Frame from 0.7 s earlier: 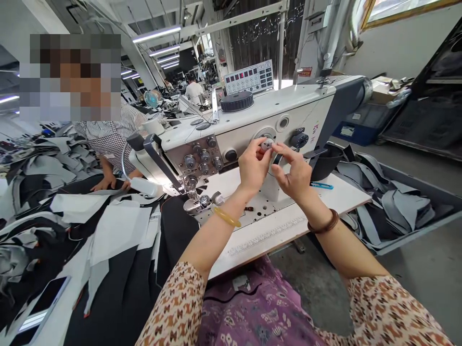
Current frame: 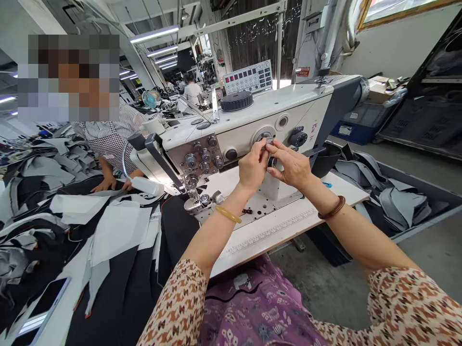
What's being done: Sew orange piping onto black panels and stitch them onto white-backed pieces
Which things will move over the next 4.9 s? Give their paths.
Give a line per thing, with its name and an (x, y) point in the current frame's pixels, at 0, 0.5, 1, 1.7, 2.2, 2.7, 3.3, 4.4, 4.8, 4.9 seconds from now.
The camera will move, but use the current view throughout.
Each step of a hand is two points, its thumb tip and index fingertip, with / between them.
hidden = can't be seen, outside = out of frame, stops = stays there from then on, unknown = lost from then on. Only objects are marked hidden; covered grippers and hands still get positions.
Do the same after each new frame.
left hand: (267, 149)/(267, 140) (263, 151)/(264, 140) (264, 152)/(262, 141) (242, 201)/(249, 210) (247, 212)/(253, 219) (258, 206)/(267, 211) (260, 199)/(268, 203) (213, 187)/(215, 186) stops
right hand: (267, 168)/(267, 147) (266, 168)/(265, 148) (271, 155)/(274, 138) (269, 179)/(265, 171) (254, 149)/(257, 151) (269, 142)/(271, 150) (271, 149)/(270, 154) (270, 141)/(274, 146) (275, 142)/(273, 139) (269, 153)/(272, 143)

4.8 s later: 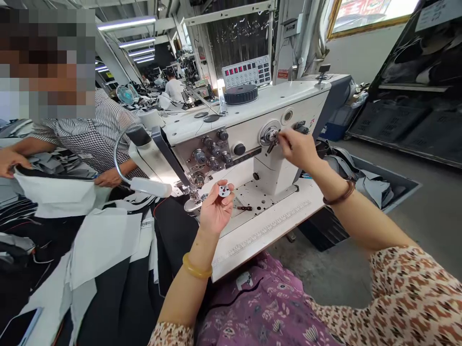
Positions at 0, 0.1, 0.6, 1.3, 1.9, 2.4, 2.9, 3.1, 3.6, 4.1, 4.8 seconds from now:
blue thread snips: (306, 176) (306, 176) (306, 176) (306, 176) (312, 177) (279, 147) (267, 210) (268, 211) stops
silver bobbin wound with black thread: (224, 190) (224, 190) (222, 189) (221, 189) (223, 191) (227, 192) (205, 237) (198, 242) (192, 236) (187, 234) (189, 223)
left hand: (220, 184)/(224, 183) (219, 185)/(224, 183) (216, 186)/(221, 182) (214, 185)/(222, 182) (219, 191)/(223, 183) (222, 192)/(226, 183) (206, 230)/(213, 225) (199, 234)/(206, 230) (177, 235)/(186, 230) (189, 239)/(186, 232) (185, 222)/(190, 221)
right hand: (280, 136)/(276, 134) (274, 148)/(275, 138) (332, 80)/(334, 85) (400, 42)/(395, 47) (310, 178)/(318, 184) (271, 151)/(281, 152) (271, 210)/(272, 206) (247, 217)/(244, 210) (190, 234)/(199, 236) (191, 242)/(201, 245) (205, 240)/(212, 242)

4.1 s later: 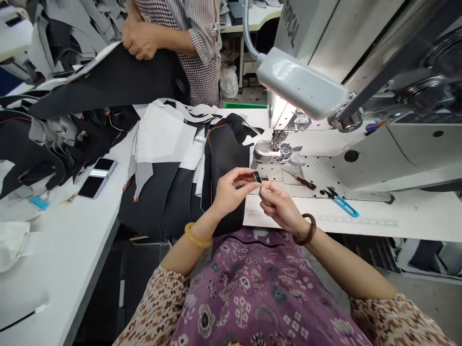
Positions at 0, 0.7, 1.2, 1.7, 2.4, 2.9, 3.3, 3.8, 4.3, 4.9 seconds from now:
silver bobbin wound with black thread: (257, 178) (270, 168) (263, 157) (273, 165) (282, 175) (285, 152) stops
left hand: (261, 185)/(256, 174) (268, 165)/(268, 166) (267, 162)/(258, 157) (278, 172)/(270, 162) (279, 170)/(273, 168) (276, 160)/(281, 144) (275, 162)/(281, 151) (278, 162)/(281, 153) stops
right hand: (261, 190)/(264, 196) (274, 195)/(277, 200) (304, 208)/(302, 214) (278, 174)/(271, 174) (287, 173)/(282, 172) (292, 153)/(286, 148) (296, 150)/(291, 148) (308, 160)/(300, 159) (314, 182)/(309, 184) (285, 184)/(281, 184)

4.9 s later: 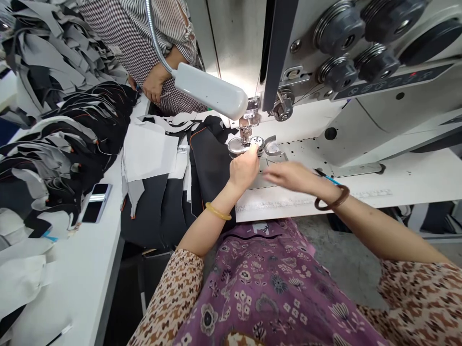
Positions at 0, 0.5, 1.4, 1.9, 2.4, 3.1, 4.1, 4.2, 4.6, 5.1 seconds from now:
small screwdriver with dark red handle: (287, 168) (287, 168) (287, 168) (287, 168) (287, 168) (266, 171) (284, 156) (284, 151) (285, 151) (292, 163)
left hand: (254, 156)/(255, 147) (251, 162)/(250, 156) (251, 161)/(252, 143) (253, 161)/(255, 164) (253, 158)/(251, 161) (248, 157)/(251, 154) (254, 146)/(257, 141) (254, 146)/(257, 140) (262, 156)/(265, 152) (270, 169)/(272, 166)
right hand: (264, 177)/(262, 177) (265, 155)/(251, 147) (262, 162)/(259, 166) (271, 177)/(267, 174) unknown

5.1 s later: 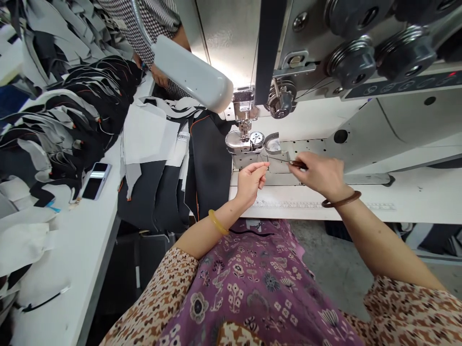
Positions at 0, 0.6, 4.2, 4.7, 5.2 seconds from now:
small screwdriver with dark red handle: (292, 163) (269, 149) (281, 170) stops
left hand: (266, 167)/(270, 164) (266, 167)/(272, 169) (235, 187)/(238, 192) (235, 188)/(239, 193) (233, 187)/(237, 184)
right hand: (290, 161)/(296, 161) (269, 149)/(269, 152) unknown

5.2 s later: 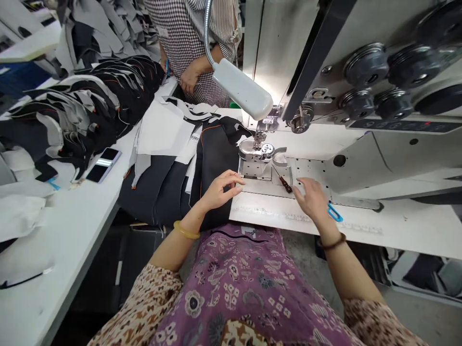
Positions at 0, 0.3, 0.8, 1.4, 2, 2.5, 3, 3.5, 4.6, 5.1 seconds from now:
small screwdriver with dark red handle: (283, 181) (285, 177) (290, 160) (249, 208) (285, 168) (261, 176) (235, 188) (226, 177) (251, 192) hidden
curved metal bobbin cover: (280, 157) (280, 157) (280, 157) (280, 157) (273, 148) stops
black panel with orange piping and white backing: (217, 165) (217, 165) (217, 165) (217, 165) (217, 165) (217, 165) (216, 173) (235, 180) (244, 199) (251, 204)
left hand: (242, 188)/(245, 187) (233, 169)/(236, 165) (224, 166)/(228, 167) (219, 169)/(223, 170) (253, 169)/(245, 166) (230, 180)/(231, 179) (198, 172)/(196, 178) (222, 196)/(223, 191) (213, 180)/(215, 164) (217, 177)/(214, 170)

